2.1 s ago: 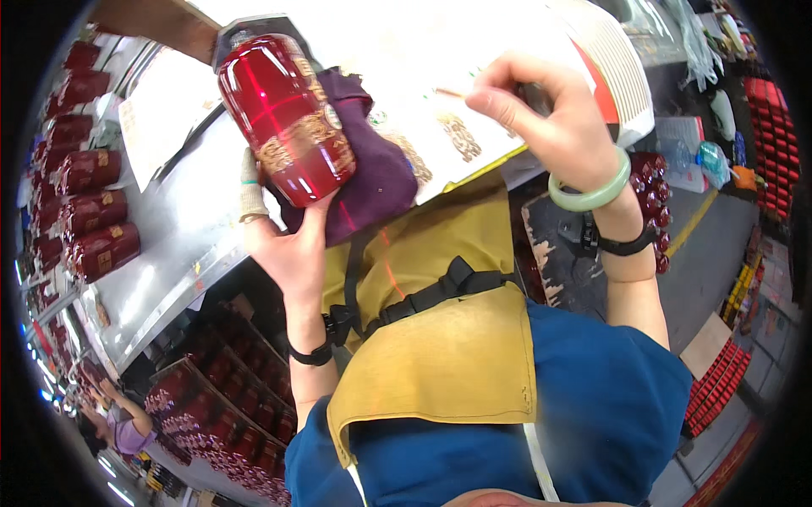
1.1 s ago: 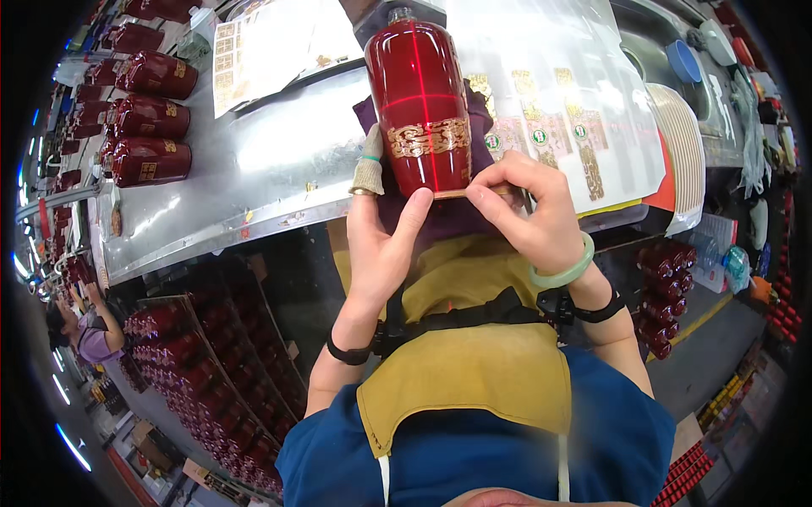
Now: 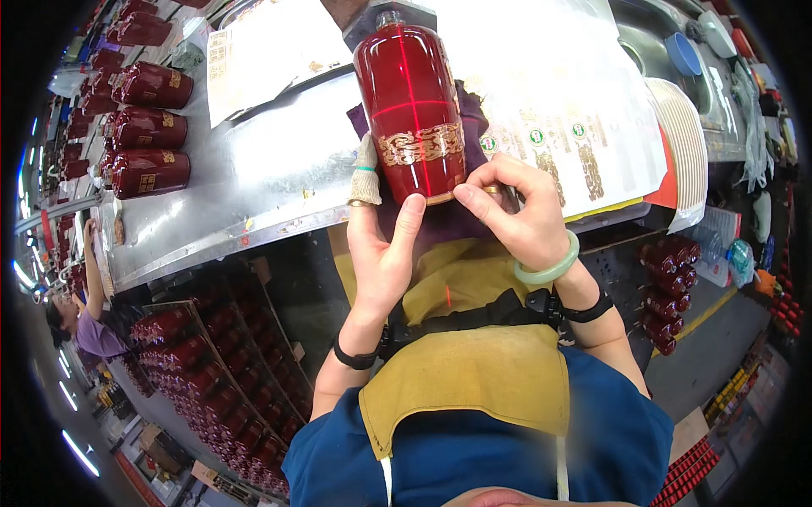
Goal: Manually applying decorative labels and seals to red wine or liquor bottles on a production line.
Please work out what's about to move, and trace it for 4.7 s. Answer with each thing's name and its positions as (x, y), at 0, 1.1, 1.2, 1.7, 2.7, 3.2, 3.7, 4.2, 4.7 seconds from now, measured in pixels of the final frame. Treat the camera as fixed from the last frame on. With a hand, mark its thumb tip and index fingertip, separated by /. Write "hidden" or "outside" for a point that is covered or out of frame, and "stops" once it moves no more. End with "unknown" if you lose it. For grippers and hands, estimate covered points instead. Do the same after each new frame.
small dark scraper: (509, 198) (504, 195) (504, 196) (503, 196) (520, 188) (517, 190) (526, 187) stops
left hand: (416, 196)/(372, 144) (417, 205)/(418, 199) (412, 205)/(409, 197) (416, 198)/(410, 205) (404, 202)/(403, 188) (424, 194)/(421, 185) (413, 198)/(404, 186) (409, 199)/(391, 186) (416, 194)/(398, 179)
right hand: (460, 195)/(471, 195) (459, 194)/(473, 193) (458, 194)/(470, 193) (455, 195)/(468, 193) (472, 191)/(479, 191) (470, 191)/(477, 189) (479, 190)/(487, 186) stops

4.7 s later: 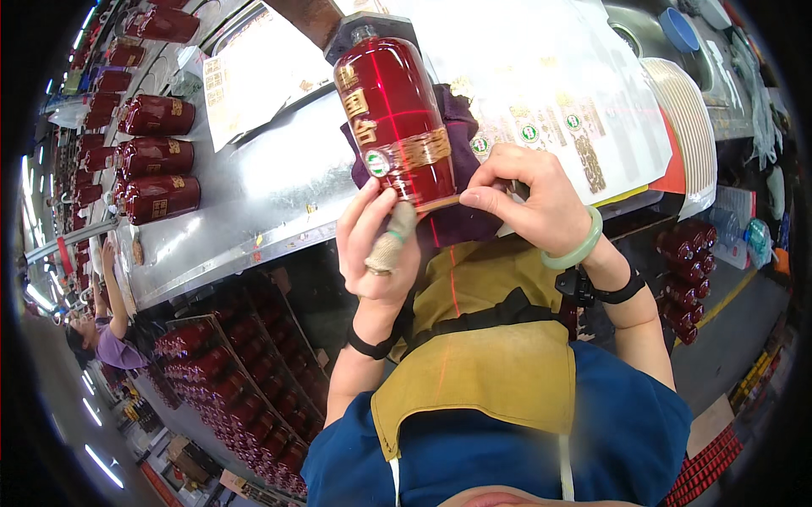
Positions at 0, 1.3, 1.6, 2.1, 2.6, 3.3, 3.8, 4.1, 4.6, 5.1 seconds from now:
thin gold decal strip: (438, 204) (450, 198) (437, 204) (437, 203) (447, 200) (436, 204) (433, 206) (437, 202) (418, 216) (462, 193)
small dark scraper: (518, 190) (515, 183) (516, 187) (512, 186) (509, 186) (505, 190) (515, 188) (526, 192) (507, 209) (562, 165)
left hand: (411, 202)/(389, 191) (424, 202)/(406, 192) (405, 210)/(390, 196) (406, 201)/(394, 192) (420, 204)/(409, 195) (407, 209)/(392, 197) (404, 208)/(386, 190) (412, 205)/(384, 189) (407, 205)/(389, 194) (414, 206)/(390, 193)
right hand: (466, 198)/(479, 193) (466, 192)/(481, 188) (464, 195)/(481, 192) (461, 195)/(477, 191) (461, 194)/(477, 190) (456, 196)/(471, 193) (466, 196)/(479, 193) (480, 198)/(490, 196) (454, 223)/(461, 222) (525, 177)/(526, 166)

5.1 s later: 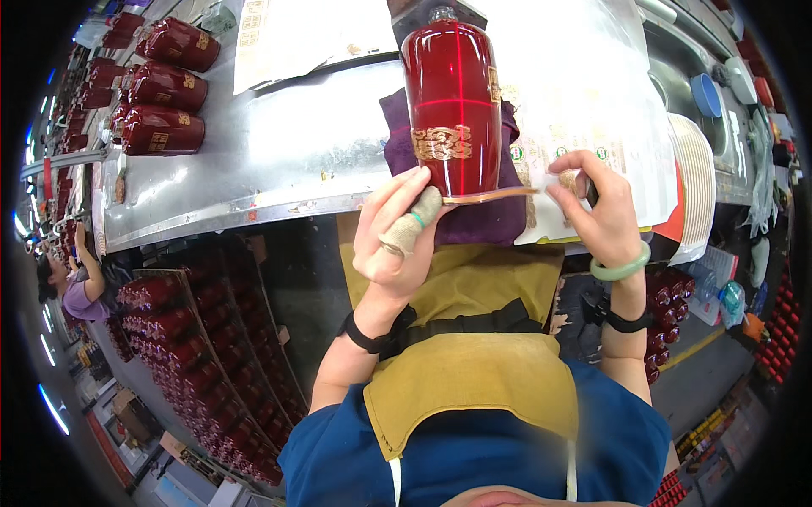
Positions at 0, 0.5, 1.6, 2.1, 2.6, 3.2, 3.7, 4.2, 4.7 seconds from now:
thin gold decal strip: (488, 195) (482, 198) (501, 196) (478, 197) (477, 202) (479, 197) (469, 198) (481, 198) (468, 200)
small dark scraper: (589, 190) (550, 206) (595, 204) (542, 197) (562, 210) (557, 194) (553, 199) stops
left hand: (443, 196)/(429, 176) (447, 195)/(432, 171) (448, 194)/(428, 165) (448, 198)/(432, 182) (442, 197)/(436, 189) (437, 196)/(438, 184) (435, 189)/(425, 177) (437, 197)/(436, 183) (426, 197)/(423, 180)
right hand: (552, 193)/(555, 184) (520, 203)/(517, 189) (551, 213)/(564, 213) (487, 209)/(506, 176) (511, 215)/(516, 211) (513, 194)/(516, 191) (504, 199)/(511, 196) stops

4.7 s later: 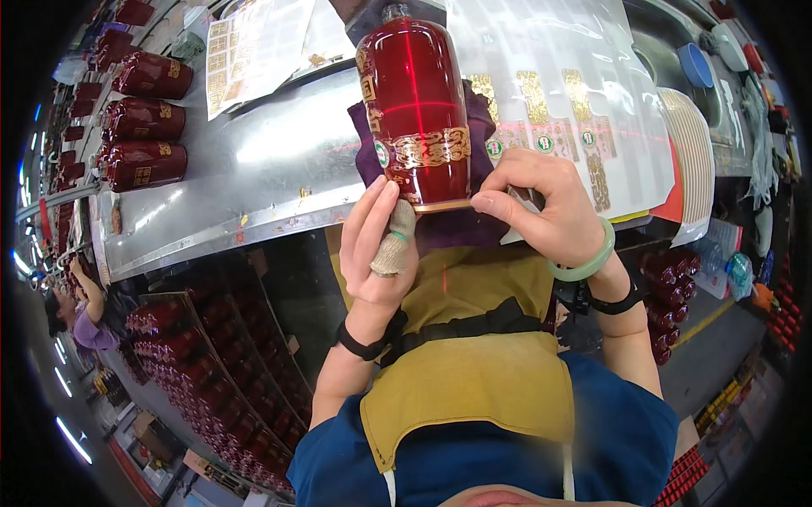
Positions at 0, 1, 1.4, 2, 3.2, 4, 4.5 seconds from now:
small dark scraper: (533, 199) (530, 194) (530, 197) (527, 193) (522, 197) (532, 183) (509, 191)
left hand: (403, 204)/(395, 190) (411, 207)/(410, 196) (410, 196)/(398, 187) (421, 200)/(422, 195) (417, 207)/(399, 189) (408, 198)/(395, 186) (407, 205)/(398, 195)
right hand: (477, 204)/(489, 199) (478, 198)/(487, 192) (476, 203)/(487, 197) (475, 197)/(488, 193) (469, 200)/(483, 196) (479, 177)/(492, 178) (451, 203)/(468, 188)

